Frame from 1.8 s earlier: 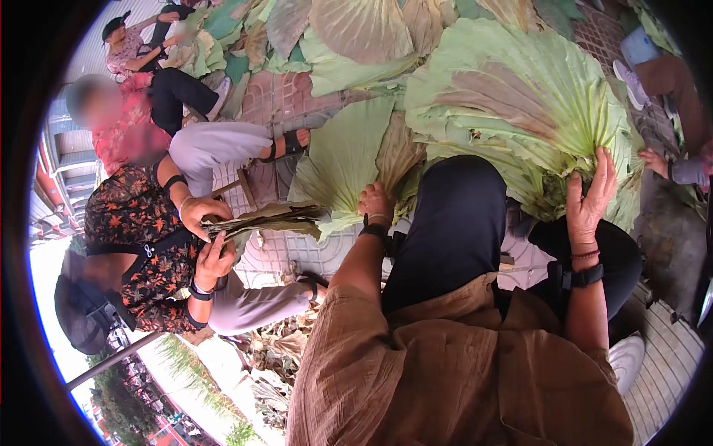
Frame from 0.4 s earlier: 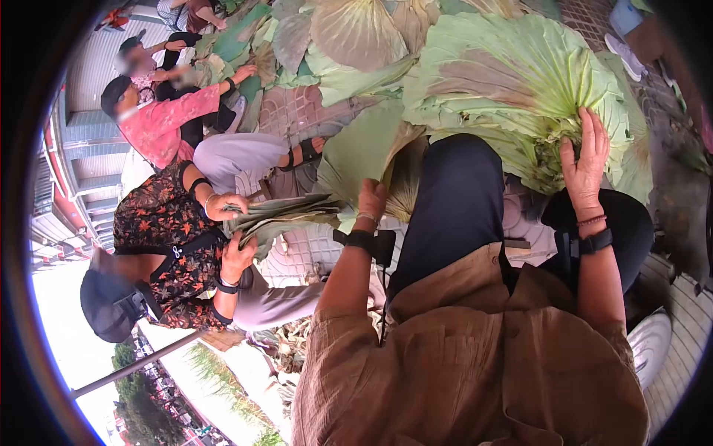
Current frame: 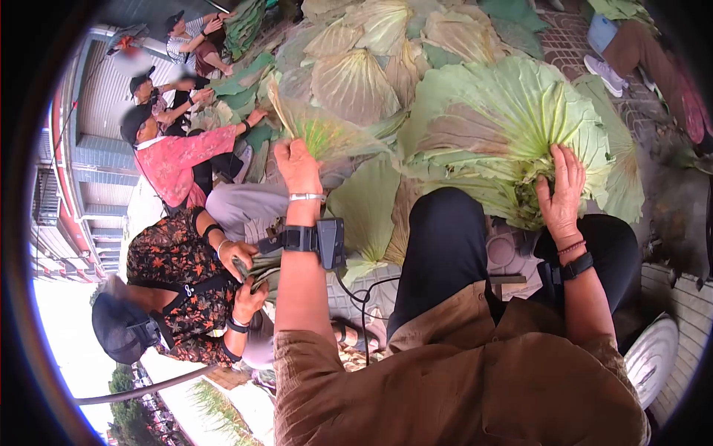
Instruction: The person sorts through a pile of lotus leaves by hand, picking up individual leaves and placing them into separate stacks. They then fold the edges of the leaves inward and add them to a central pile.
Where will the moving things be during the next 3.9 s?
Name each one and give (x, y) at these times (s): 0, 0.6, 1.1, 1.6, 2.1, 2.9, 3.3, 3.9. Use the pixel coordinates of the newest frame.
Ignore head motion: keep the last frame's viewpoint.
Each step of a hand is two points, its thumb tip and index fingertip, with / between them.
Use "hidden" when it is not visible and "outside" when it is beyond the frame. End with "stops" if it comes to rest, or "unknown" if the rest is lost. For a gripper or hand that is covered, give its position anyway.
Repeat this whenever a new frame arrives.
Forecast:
green and tan lotus leaf: (317, 129) (434, 51) stops
green lotus leaf with brown patch: (501, 117) (501, 117) (501, 117) (509, 107) (428, 60) (354, 180) (368, 205) (395, 219)
pale green creased lotus leaf: hidden hidden hidden hidden (501, 114) (501, 114) (501, 114) (581, 138)
left hand: (296, 137)/(298, 141) (455, 148)/(448, 135) (519, 179)/(515, 144) (549, 154)/(540, 134) (364, 73)/(366, 89) (364, 203)/(364, 201) (387, 238)/(383, 238) (540, 158)/(542, 139)
right hand: (546, 180)/(556, 146) (551, 184)/(562, 149) (557, 187)/(569, 154) (557, 188)/(575, 155) (555, 188)/(572, 156) (551, 184)/(565, 151) (548, 182)/(563, 150) (566, 187)/(582, 156)

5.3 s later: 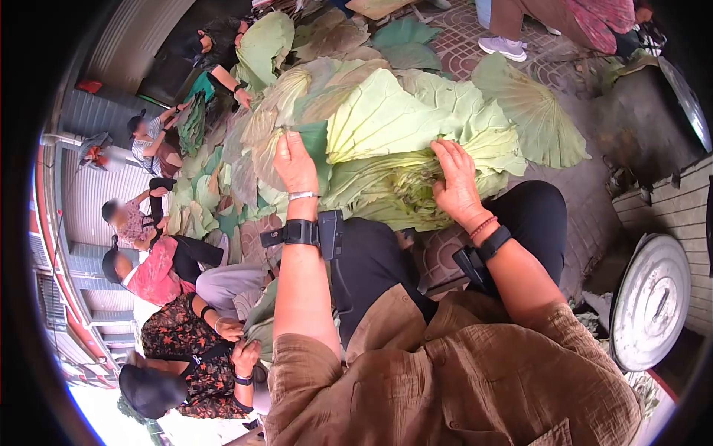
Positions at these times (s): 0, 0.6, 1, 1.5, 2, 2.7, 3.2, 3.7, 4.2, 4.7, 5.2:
pale green creased lotus leaf: (362, 117) (239, 245) (311, 259) (302, 262) stops
broad pale green lotus leaf: (474, 117) (474, 117) (474, 117) (474, 117) (400, 130) (380, 134) (368, 138) (335, 127) (262, 94) (294, 123) (294, 123)
small pale green lotus leaf: hidden hidden hidden hidden hidden hidden hidden hidden (391, 129) (391, 129) (412, 122)
left hand: (294, 132)/(300, 140) (209, 219)/(213, 221) (317, 278)/(317, 280) (326, 259)/(324, 257) (385, 173)/(381, 154) (387, 165)/(391, 174) (376, 160)/(402, 166) (328, 148)/(320, 137) (253, 145)/(254, 144) (391, 178)/(380, 157) (399, 181)/(390, 156)
right hand: (444, 182)/(436, 145) (442, 180)/(430, 149) (442, 180)/(427, 150) (440, 180)/(428, 150) (440, 175)/(432, 150) (430, 152)/(422, 140) (416, 156)/(407, 143) (410, 170)/(413, 142) (416, 170)/(419, 147) (418, 173)/(420, 149) (428, 171)/(425, 142)

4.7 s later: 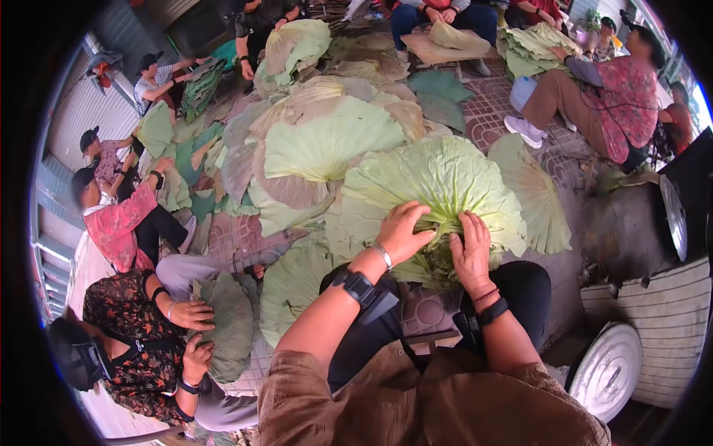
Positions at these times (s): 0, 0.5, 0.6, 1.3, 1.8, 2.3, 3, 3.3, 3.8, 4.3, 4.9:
small pale green lotus leaf: (435, 184) (457, 185) (460, 185) (460, 184) (420, 185) (365, 172) (324, 188) (261, 150) (267, 182) (271, 208) (271, 208)
pale green veined lotus leaf: hidden hidden hidden hidden hidden hidden (416, 192) (416, 192) (416, 192) (416, 192) (444, 183)
left hand: (427, 233)/(421, 209) (434, 238)/(432, 212) (435, 239)/(434, 214) (441, 220)/(433, 222) (422, 201)/(425, 201) (365, 186)/(364, 179) (306, 188)/(306, 191) (251, 152)/(253, 150) (263, 211)/(262, 213) (424, 229)/(421, 202) (442, 231)/(442, 210)
right hand: (454, 236)/(463, 215) (464, 238)/(471, 211) (467, 240)/(473, 211) (471, 226)/(473, 210) (452, 240)/(457, 219) (460, 236)/(465, 219) stops

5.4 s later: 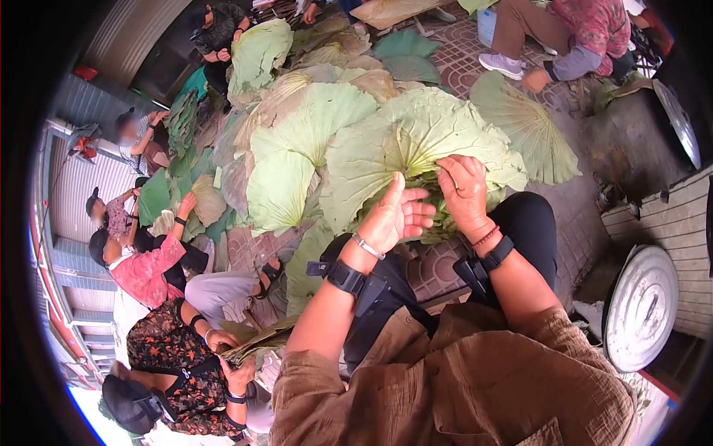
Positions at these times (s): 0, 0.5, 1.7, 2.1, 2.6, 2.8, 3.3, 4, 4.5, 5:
pale green veined lotus leaf: (412, 139) (311, 130) (281, 207) stops
wrinkled yellow-green lotus leaf: hidden (417, 140) (400, 141) (399, 141) (371, 160) (344, 162) (280, 244) (325, 279) (315, 261) (315, 261)
half-browned lotus leaf: hidden hidden hidden hidden hidden hidden (371, 169) (371, 169) (371, 169) (428, 139)
left hand: (397, 176)/(421, 195) (307, 163)/(310, 163) (383, 180)/(395, 188) (388, 173)/(404, 189) (382, 169)/(381, 171) (325, 180)/(322, 180) (295, 268)/(297, 268) (350, 293)/(353, 295) (397, 196)/(386, 180) (406, 189)/(396, 175)
right hand: (441, 175)/(441, 164) (444, 176)/(442, 161) (432, 183)/(427, 164) (422, 180)/(420, 164) (409, 193)/(405, 173) (426, 180)/(429, 158) (432, 183)/(432, 163) (435, 185)/(433, 166) (438, 188)/(436, 165) (440, 188)/(440, 166)

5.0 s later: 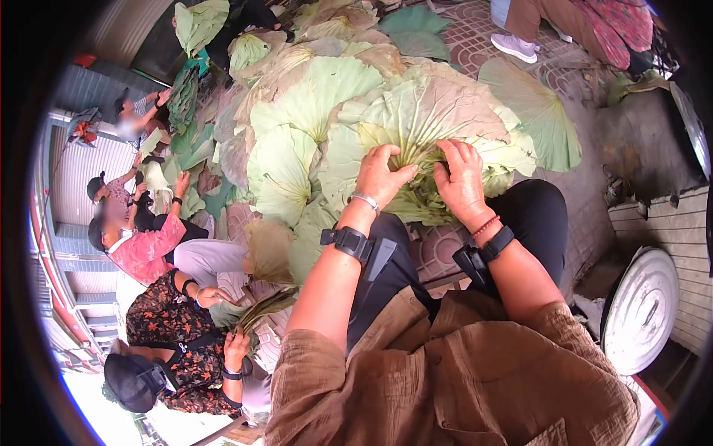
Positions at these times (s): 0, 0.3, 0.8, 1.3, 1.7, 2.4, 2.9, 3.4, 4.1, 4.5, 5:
half-browned lotus leaf: (429, 114) (429, 113) (258, 163) (310, 259) (320, 239) (320, 239) (320, 239) (320, 239) hidden hidden hidden
large pale green lotus leaf: hidden hidden (413, 127) (413, 127) (413, 127) (440, 111) (433, 103) (296, 161) (314, 238) stops
brown-edged green lotus leaf: hidden hidden hidden hidden hidden hidden (405, 141) (405, 141) (405, 141) (404, 117) (417, 104)
left hand: (406, 165)/(396, 150) (398, 154)/(389, 149) (215, 193)/(215, 189) (343, 276)/(336, 266) (315, 231)/(309, 225) (435, 167)/(433, 143) (347, 121)/(345, 116) (250, 223)/(246, 218) (319, 227)/(318, 222) (409, 184)/(405, 149) (370, 154)/(366, 141)
right hand: (441, 166)/(442, 142) (442, 167)/(443, 145) (439, 164)/(439, 143) (437, 165)/(436, 145) (438, 166)/(437, 144) (457, 172)/(446, 141) (455, 177)/(440, 149) stops

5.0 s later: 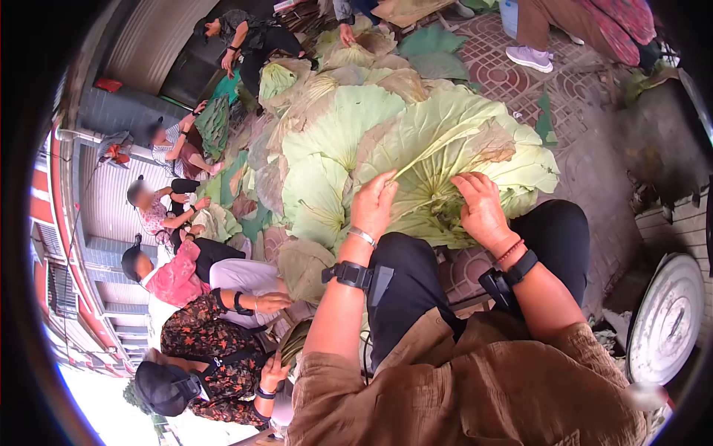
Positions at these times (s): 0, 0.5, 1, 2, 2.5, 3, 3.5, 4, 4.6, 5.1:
brown-edged green lotus leaf: (429, 139) (291, 217) (350, 282) (355, 247) (355, 247) hidden hidden hidden hidden hidden
green lotus leaf with tan tips: (479, 151) (479, 151) (479, 151) (447, 145) (290, 205) (352, 276) (349, 268) stops
left hand: (392, 186)/(389, 173) (266, 257)/(260, 249) (381, 310)/(376, 304) (422, 179)/(418, 171) (252, 251)/(252, 244) (377, 308)/(373, 307) (365, 210)/(366, 199) (457, 201)/(454, 172) (457, 192)/(450, 174) (451, 183)/(444, 170)
right hand: (470, 205)/(456, 179) (468, 204)/(453, 180) (469, 202)/(452, 181) (468, 204)/(456, 180) (470, 203)/(454, 180) (469, 202)/(452, 182) (469, 204)/(457, 179) (474, 200)/(468, 174) (470, 199)/(464, 177) (482, 178)/(470, 188)

